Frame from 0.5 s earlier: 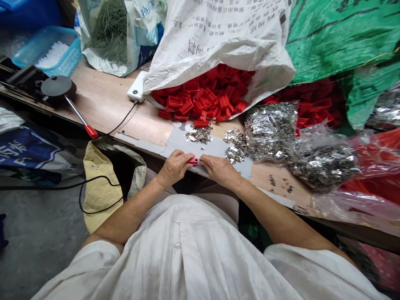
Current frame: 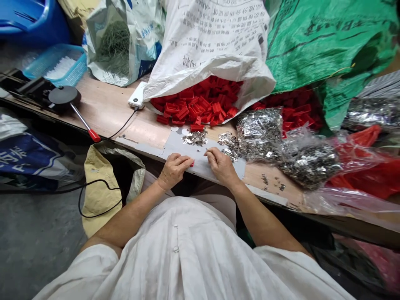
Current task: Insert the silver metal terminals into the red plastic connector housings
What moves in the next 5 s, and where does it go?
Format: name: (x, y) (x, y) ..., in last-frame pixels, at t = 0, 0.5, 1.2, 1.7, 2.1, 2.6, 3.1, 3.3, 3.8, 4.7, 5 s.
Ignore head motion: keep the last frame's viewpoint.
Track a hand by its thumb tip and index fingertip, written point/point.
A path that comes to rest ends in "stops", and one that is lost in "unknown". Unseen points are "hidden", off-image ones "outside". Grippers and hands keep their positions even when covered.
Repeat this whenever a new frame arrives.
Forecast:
red plastic connector housing: (191, 164) (170, 159) hidden hidden hidden hidden hidden hidden hidden hidden hidden
red plastic connector housing: (196, 127) (196, 127) (199, 130) (198, 152) (197, 158) (197, 158) (197, 157) (193, 159) (187, 162) stops
small yellow-handled screwdriver: (206, 153) hidden hidden hidden hidden hidden hidden hidden hidden (215, 153) (210, 155)
left hand: (187, 166)/(195, 161) (170, 164)/(178, 155) (207, 270)/(257, 260) unknown
right hand: (207, 154)/(204, 157) (206, 139)/(203, 136) (208, 130)/(203, 126) (203, 157)/(206, 158) (205, 160)/(207, 164) (201, 150)/(200, 149) (202, 149)/(200, 150) (209, 147)/(206, 148) (204, 151)/(202, 150) (218, 156)/(216, 154) (206, 157)/(204, 156)

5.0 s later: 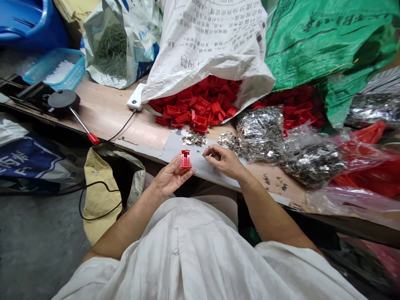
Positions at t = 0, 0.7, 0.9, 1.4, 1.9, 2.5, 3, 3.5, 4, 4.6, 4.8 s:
red plastic connector housing: (186, 160) (187, 166) (187, 167) (189, 169) (186, 167) (188, 172) (186, 185) (182, 172) stops
small yellow-handled screwdriver: (209, 156) (205, 154) (203, 154) (200, 155) (201, 155) (198, 158) hidden hidden hidden hidden hidden
left hand: (181, 156)/(187, 156) (190, 171)/(189, 159) (189, 170)/(190, 159) (192, 171)/(194, 161) (192, 170)/(190, 160) (193, 174)/(192, 164) (193, 168)/(195, 168) (183, 158)/(187, 167) stops
right hand: (206, 158)/(204, 157) (194, 162)/(195, 164) (194, 162)/(195, 164) (196, 164)/(194, 164) (193, 163)/(194, 164) (194, 167)/(191, 165) (187, 175)/(189, 177) (195, 169)/(193, 174) (190, 170)/(191, 177) (190, 170)/(192, 174) (193, 170)/(194, 175)

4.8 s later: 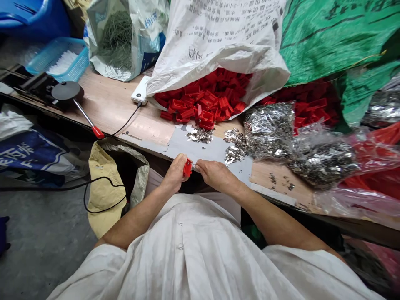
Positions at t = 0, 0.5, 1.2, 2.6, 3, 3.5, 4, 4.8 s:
red plastic connector housing: (188, 168) (189, 155) (200, 157) (199, 158) (199, 160) (198, 160) stops
left hand: (189, 153)/(189, 163) (196, 157)/(191, 149) (201, 161)/(201, 156) (200, 161)/(201, 155) (196, 163)/(203, 157) (193, 164)/(200, 159) (196, 163)/(198, 157) (196, 163)/(198, 155)
right hand: (198, 167)/(199, 171) (205, 148)/(203, 147) (209, 153)/(204, 153) (207, 152)/(200, 150) (206, 155)/(205, 155) (204, 160)/(204, 165) stops

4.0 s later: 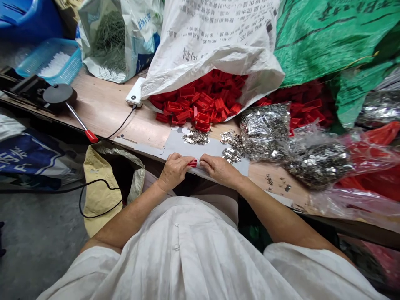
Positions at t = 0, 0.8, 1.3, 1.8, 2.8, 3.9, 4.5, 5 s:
red plastic connector housing: hidden hidden hidden hidden (192, 155) (192, 172) (198, 169) (192, 157)
small yellow-handled screwdriver: hidden hidden hidden hidden (205, 152) hidden (217, 153) (214, 149)
left hand: (192, 166)/(195, 160) (193, 166)/(195, 158) (192, 166)/(194, 160) (187, 167)/(199, 162) (193, 166)/(187, 146) (189, 164)/(196, 161) (198, 161)/(199, 160) (198, 162)/(194, 151)
right hand: (201, 163)/(200, 166) (201, 164)/(199, 165) (203, 164)/(201, 166) (212, 146)/(210, 146) (197, 156)/(200, 159) (231, 147)/(229, 148) (208, 159)/(209, 161) (203, 155)/(204, 158)

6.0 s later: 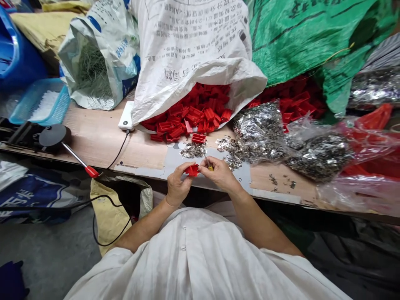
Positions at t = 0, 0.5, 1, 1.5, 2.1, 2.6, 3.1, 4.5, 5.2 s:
red plastic connector housing: (192, 171) (215, 202) (221, 240) (211, 234) (211, 224) (208, 213) (202, 198) (197, 190) (205, 175)
small yellow-handled screwdriver: (209, 166) (225, 188) (236, 227) (224, 216) (217, 212) (211, 199) (220, 189) (215, 154) (213, 163)
left hand: (195, 175)/(194, 164) (218, 207)/(220, 197) (226, 226)/(226, 215) (218, 218)/(218, 204) (211, 210)/(217, 214) (207, 198)/(211, 204) (202, 185)/(209, 191) (197, 181)/(198, 183) (207, 180)/(207, 173)
right hand: (199, 168)/(202, 170) (221, 198)/(219, 192) (229, 237)/(222, 226) (217, 223)/(213, 213) (222, 219)/(219, 221) (214, 205)/(212, 206) (223, 193)/(219, 195) (214, 160)/(212, 158) (214, 172)/(209, 169)

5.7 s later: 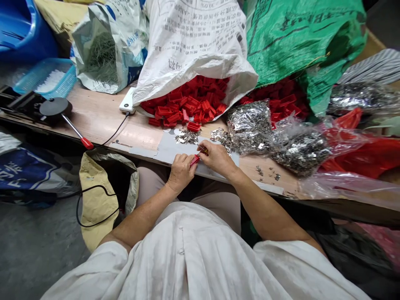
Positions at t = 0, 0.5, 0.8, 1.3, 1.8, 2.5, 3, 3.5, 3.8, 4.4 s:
red plastic connector housing: (194, 160) (196, 158) (197, 161) (195, 160) (192, 163) (192, 162) (192, 161) (189, 161) (137, 160) hidden
red plastic connector housing: (193, 127) (193, 127) (193, 127) (193, 127) (193, 127) (193, 127) (193, 127) (193, 127) (193, 127) (190, 144)
left hand: (197, 163)/(196, 158) (196, 164)/(200, 157) (193, 166)/(198, 160) (192, 165)/(196, 161) (191, 164)/(194, 159) (191, 165)/(194, 158) (191, 164)/(194, 158) (187, 165)/(198, 160) (143, 166)/(149, 154) (176, 163)/(172, 150)
right hand: (203, 154)/(197, 150) (202, 156)/(196, 152) (203, 158)/(200, 160) (200, 161)/(200, 164) (202, 163)/(203, 167) (202, 163)/(201, 164) (203, 163)/(201, 164) (206, 151)/(204, 152) (200, 136)/(199, 129) (198, 146)/(197, 146)

